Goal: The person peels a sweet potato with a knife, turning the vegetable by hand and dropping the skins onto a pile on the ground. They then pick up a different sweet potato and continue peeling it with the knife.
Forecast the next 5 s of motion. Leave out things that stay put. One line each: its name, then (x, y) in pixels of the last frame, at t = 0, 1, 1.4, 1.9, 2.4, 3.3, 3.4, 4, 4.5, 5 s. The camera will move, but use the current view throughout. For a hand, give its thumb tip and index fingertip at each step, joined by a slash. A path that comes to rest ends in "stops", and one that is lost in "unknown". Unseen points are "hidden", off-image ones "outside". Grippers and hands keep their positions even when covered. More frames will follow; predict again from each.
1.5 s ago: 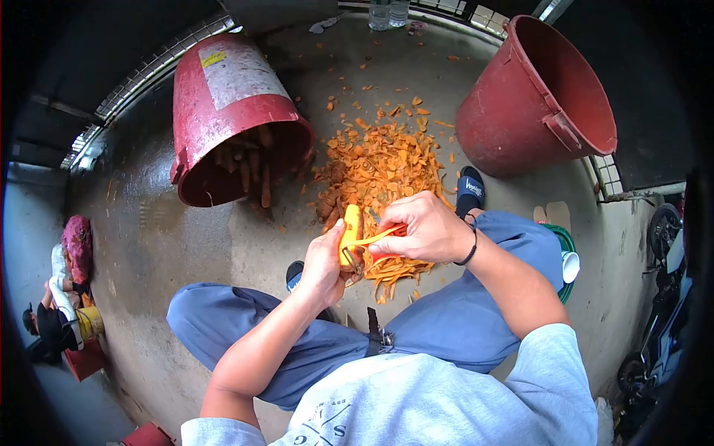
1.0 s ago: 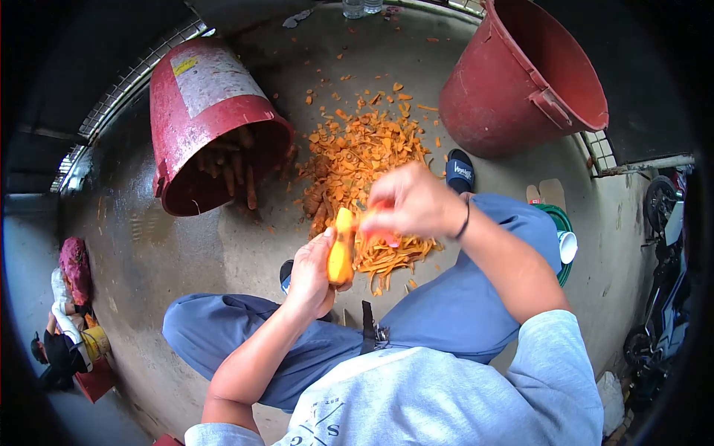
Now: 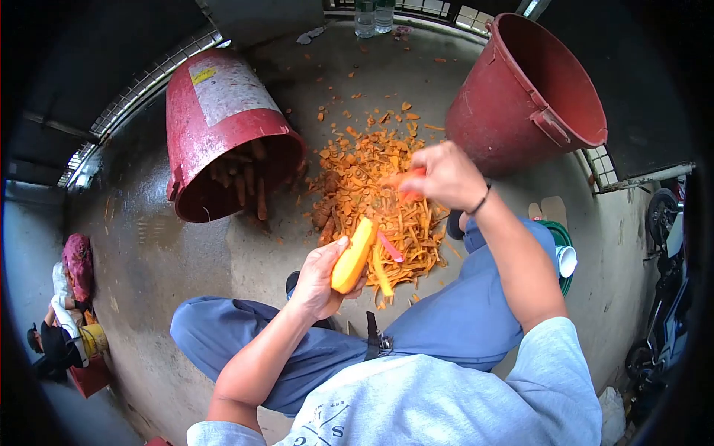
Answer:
orange peeled root vegetable: (354, 255) (346, 254) (343, 245) (348, 257) (342, 247) (346, 247) (347, 246) (342, 246) (358, 265) (346, 247)
orange Y-shaped peeler: (406, 185) (418, 169) (359, 263) (417, 166) (359, 264) (362, 264) (363, 262) (358, 267) (421, 172) (362, 263)
left hand: (339, 236)/(358, 247) (338, 234)/(355, 248) (331, 231)/(349, 239) (343, 239)/(359, 252) (326, 235)/(349, 235) (329, 235)/(350, 235) (332, 234)/(351, 236) (325, 233)/(349, 236) (346, 243)/(366, 261) (330, 232)/(353, 235)
right hand: (408, 186)/(420, 178) (416, 165)/(432, 159) (359, 267)/(371, 253) (419, 166)/(434, 160) (360, 267)/(371, 251) (363, 267)/(374, 251) (366, 263)/(377, 247) (362, 270)/(371, 255) (419, 173)/(434, 162) (362, 264)/(374, 249)

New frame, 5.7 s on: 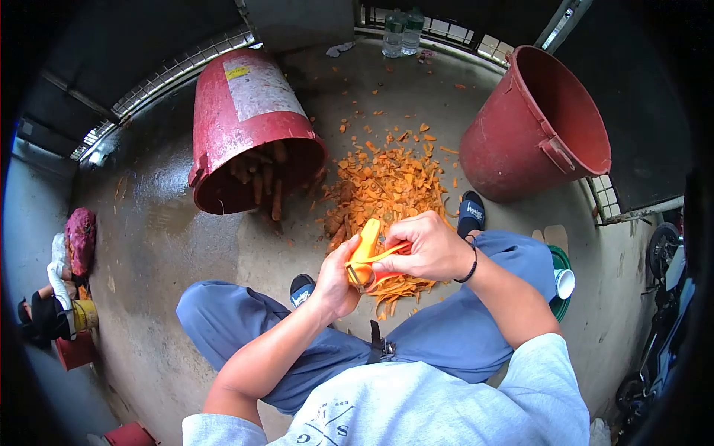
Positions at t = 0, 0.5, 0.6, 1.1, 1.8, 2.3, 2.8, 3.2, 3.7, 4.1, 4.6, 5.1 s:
orange peeled root vegetable: (364, 250) (372, 257) (369, 256) (374, 259) (361, 250) (362, 249) (321, 208) (330, 221) (344, 232) (352, 237) (355, 238) (361, 248)
orange Y-shaped peeler: (378, 265) (438, 187) (431, 202) (405, 246) (396, 252) (423, 195) (405, 206) (404, 221) stops
red-handled knife: (391, 252) (391, 252) (391, 252) (391, 252) (391, 252) (391, 252) (391, 252) (391, 252) (392, 242) (396, 228) (411, 154) (405, 227)
left hand: (351, 235)/(375, 237) (360, 240)/(379, 247) (358, 238)/(378, 246) (363, 240)/(380, 250) (349, 233)/(370, 241) (349, 233)/(367, 240) (304, 199)/(325, 206) (314, 209)/(335, 213) (331, 211)/(351, 221) (335, 213)/(357, 218) (340, 222)/(360, 225) (359, 228)/(371, 230)
right hand: (381, 268)/(388, 252) (439, 184)/(453, 182) (430, 201)/(445, 197) (404, 244)/(412, 234) (398, 250)/(407, 241) (429, 192)/(440, 192) (424, 172)/(426, 169) (404, 233)/(422, 228) (391, 256)/(399, 248) (391, 238)/(399, 238) (406, 163)/(415, 161) (411, 238)/(417, 230)

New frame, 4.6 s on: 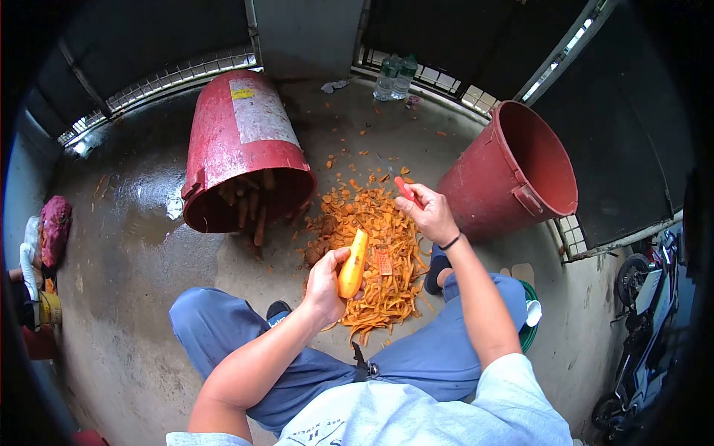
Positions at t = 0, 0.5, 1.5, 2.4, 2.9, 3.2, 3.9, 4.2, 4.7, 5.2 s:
orange peeled root vegetable: (353, 264) (360, 273) (368, 279) (364, 260) (362, 262) (374, 269) (369, 268) (376, 275) (367, 266) (376, 272)
red-handled knife: (408, 195) (431, 241) (452, 244) (445, 245) (429, 252) (441, 244) (434, 259) (447, 245) (443, 260) (450, 240)
left hand: (341, 249)/(357, 253) (361, 255)/(368, 258) (369, 268)/(368, 265) (373, 263)/(364, 257) (373, 261)/(362, 264) (388, 272)/(371, 268) (379, 275)/(363, 264) (388, 283)/(368, 271) (380, 274)/(359, 261) (384, 277)/(364, 265)
right hand: (400, 203)/(407, 201) (406, 265)/(409, 259) (405, 279)/(404, 272) (416, 259)/(419, 262) (401, 272)/(411, 274) (418, 247)/(429, 264) (412, 275)/(418, 269) (427, 247)/(440, 258) (417, 271)/(424, 267) (421, 251)/(433, 258)

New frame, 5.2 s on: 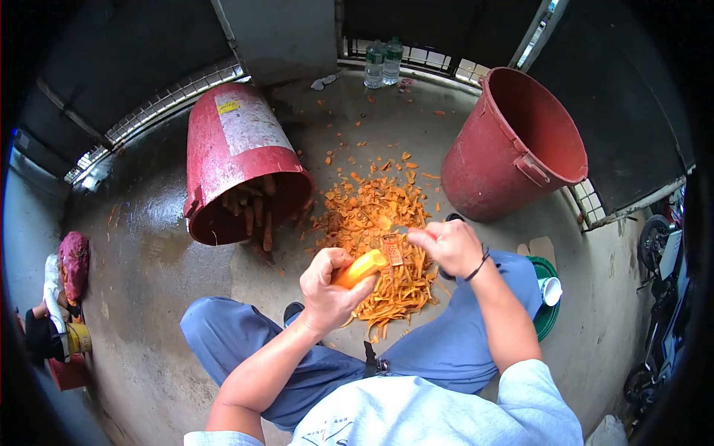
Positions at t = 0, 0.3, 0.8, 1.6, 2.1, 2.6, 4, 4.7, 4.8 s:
orange peeled root vegetable: (360, 269) (350, 261) (357, 263) (343, 262) (343, 262) (353, 273) (355, 274) (358, 278) (360, 279)
red-handled knife: (413, 232) (405, 241) (389, 258) (416, 228) (371, 273) (382, 249) (372, 267) (378, 259) (398, 225)
left hand: (370, 273)/(347, 263) (365, 269)/(340, 258) (374, 275)/(350, 265) (334, 244)/(350, 246) (328, 248)/(347, 247) (337, 255)/(359, 257) (336, 258)/(359, 258) (343, 260)/(364, 264) (345, 262)/(366, 266)
right hand: (410, 241)/(427, 247) (408, 245)/(420, 253) (394, 262)/(407, 263) (414, 223)/(413, 242) (378, 278)/(389, 270) (386, 258)/(402, 256) (380, 277)/(383, 272) (391, 254)/(403, 259) (401, 235)/(417, 239)

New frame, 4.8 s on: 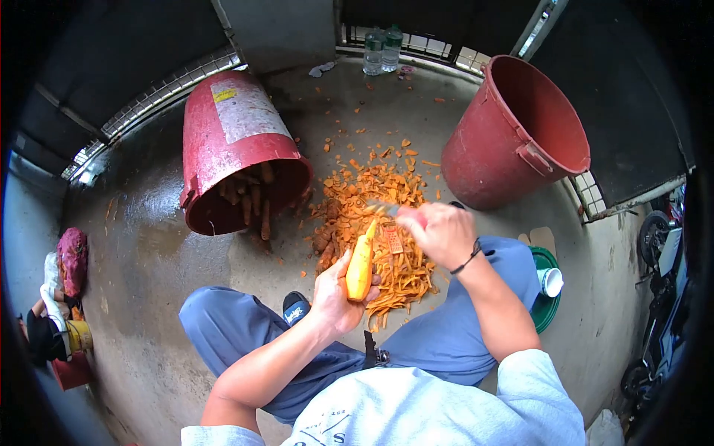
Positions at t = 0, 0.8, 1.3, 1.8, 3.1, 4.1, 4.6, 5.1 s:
red-handled knife: (399, 212) (371, 266) (397, 233) (370, 269) (374, 256) (373, 267) (385, 242) (382, 256)
right hand: (402, 222)/(419, 227) (377, 273)/(397, 274) (396, 235)/(413, 248) (378, 276)/(395, 275) (378, 267)/(402, 267) (379, 274)/(397, 272) (393, 234)/(384, 247) (387, 247)/(384, 264)

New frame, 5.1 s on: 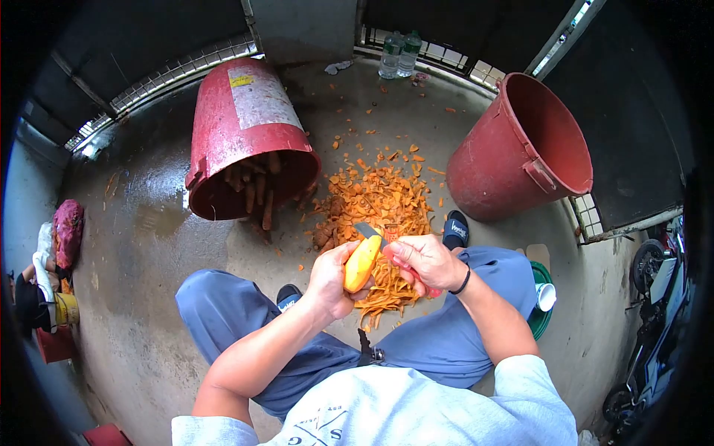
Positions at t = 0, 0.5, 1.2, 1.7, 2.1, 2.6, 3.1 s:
orange peeled root vegetable: (361, 263) (365, 261) (370, 260) (367, 246) (361, 245) (360, 246) (370, 253)
red-handled knife: (390, 253) (391, 255) (397, 255) (417, 223) (380, 253) (394, 246) (433, 211)
left hand: (353, 242)/(367, 250) (357, 244)/(372, 250) (366, 241)/(376, 250) (357, 225)/(370, 237) (346, 228)/(363, 237) (344, 227)/(362, 238) (359, 230)/(375, 244)
right hand: (397, 244)/(391, 261) (396, 247)/(397, 267) (400, 247)/(403, 266) (422, 222)/(411, 236) (384, 258)/(400, 259) (396, 240)/(401, 249) (412, 221)/(423, 215)

